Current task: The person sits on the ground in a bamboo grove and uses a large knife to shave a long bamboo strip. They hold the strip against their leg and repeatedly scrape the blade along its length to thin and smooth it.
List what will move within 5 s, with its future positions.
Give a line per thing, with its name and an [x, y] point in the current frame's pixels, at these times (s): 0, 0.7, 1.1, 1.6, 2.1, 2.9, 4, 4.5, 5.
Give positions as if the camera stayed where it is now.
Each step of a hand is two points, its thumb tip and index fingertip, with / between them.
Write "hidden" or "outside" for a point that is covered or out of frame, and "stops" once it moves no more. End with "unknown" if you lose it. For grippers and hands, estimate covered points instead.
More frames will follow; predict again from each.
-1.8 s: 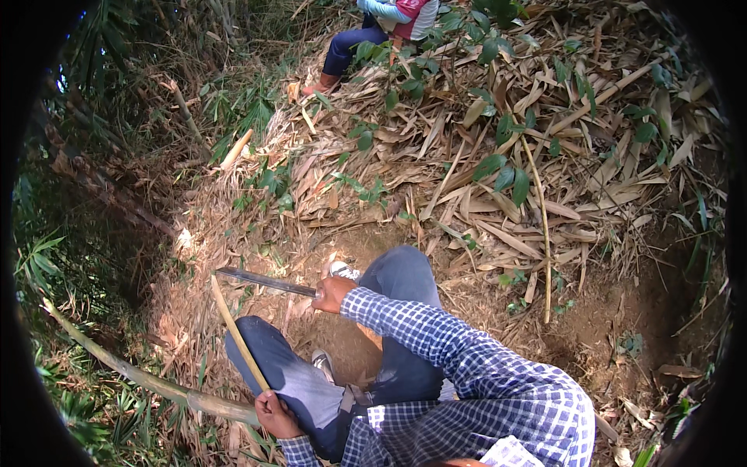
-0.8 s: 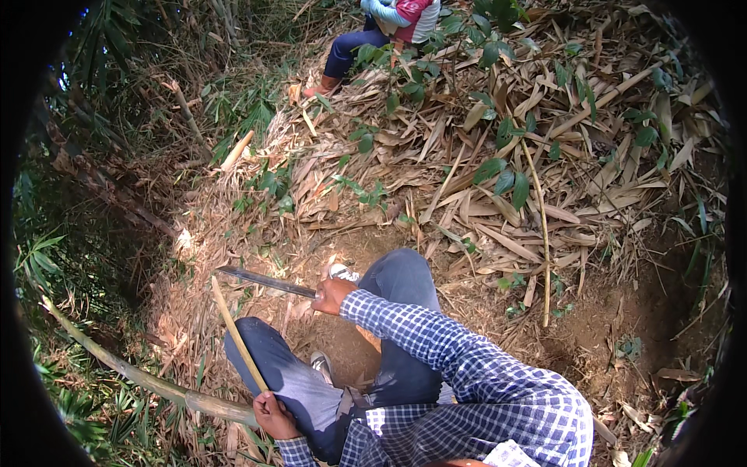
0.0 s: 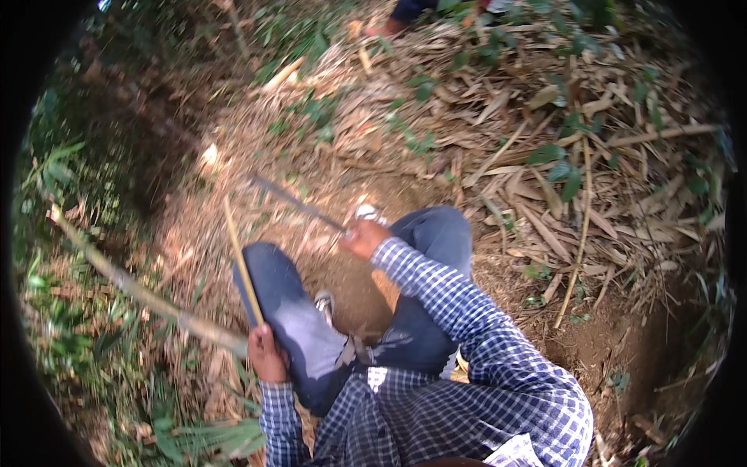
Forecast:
large steel knife: [309, 210] [296, 306] [291, 277] [291, 280] [278, 247] [287, 283] [289, 302] [294, 307] [282, 252]
thin yellow bamboo strip: [244, 271] [263, 277] [263, 288] [265, 302] [265, 301] [267, 308] [261, 299] [263, 302] [264, 305]
left hand: [265, 324]/[271, 330] [270, 324]/[283, 342] [267, 336]/[289, 349] [270, 353]/[291, 362] [268, 356]/[290, 363] [269, 360]/[293, 365] [268, 360]/[288, 367] [273, 361]/[288, 367] [277, 364]/[292, 370]
right hand: [340, 243]/[351, 233] [343, 307]/[347, 289] [338, 288]/[343, 269] [336, 273]/[341, 261] [327, 263]/[330, 250] [337, 283]/[338, 269] [338, 301]/[338, 285] [338, 294]/[340, 278] [331, 265]/[331, 251]

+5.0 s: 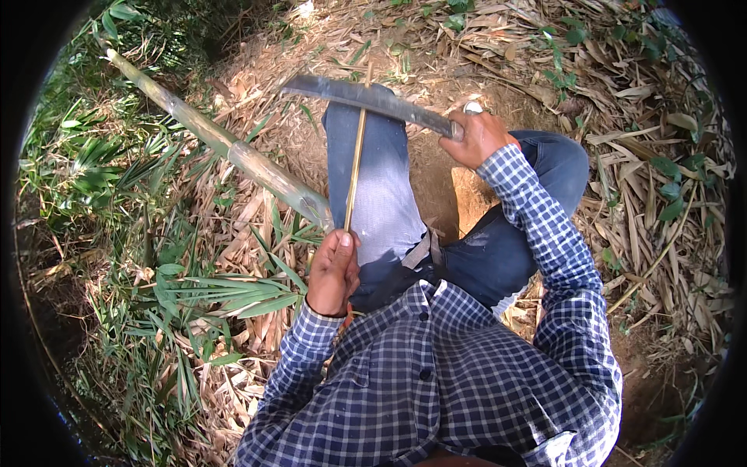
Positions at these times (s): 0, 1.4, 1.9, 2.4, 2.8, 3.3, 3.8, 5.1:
large steel knife: [392, 106] [394, 121] [392, 121] [390, 143] [383, 223] [390, 167] [395, 148] [387, 157]
thin yellow bamboo strip: [356, 156] [358, 159] [356, 162] [352, 169] [353, 164] [355, 170] [356, 173] [352, 167]
left hand: [345, 234]/[359, 245] [348, 234]/[357, 246] [346, 238]/[358, 249] [337, 217]/[362, 230] [345, 222]/[356, 228] [343, 226]/[360, 234] [342, 232]/[360, 239] [344, 225]/[361, 227]
right hand: [446, 142]/[449, 126] [448, 157]/[453, 141] [447, 141]/[452, 127] [444, 188]/[451, 173] [438, 230]/[450, 215] [446, 196]/[454, 178] [452, 171]/[457, 153] [441, 190]/[450, 175]

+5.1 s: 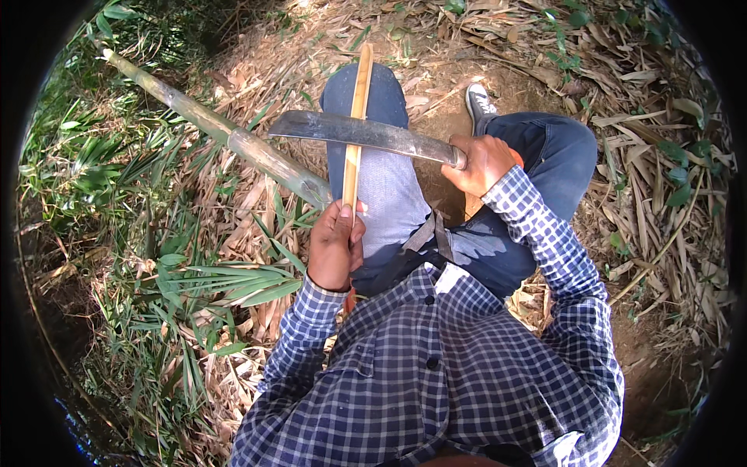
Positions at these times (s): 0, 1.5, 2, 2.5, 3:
large steel knife: [390, 137] [392, 123] [392, 131] [380, 187] [383, 139]
left hand: [346, 206]/[363, 209] [353, 214]/[366, 218] [347, 222]/[363, 217] [352, 213]/[365, 217] [352, 215]/[364, 204]
right hand: [446, 169]/[454, 154] [442, 163]/[451, 149] [451, 146]/[456, 129] [437, 197]/[444, 178] [437, 165]/[445, 149]

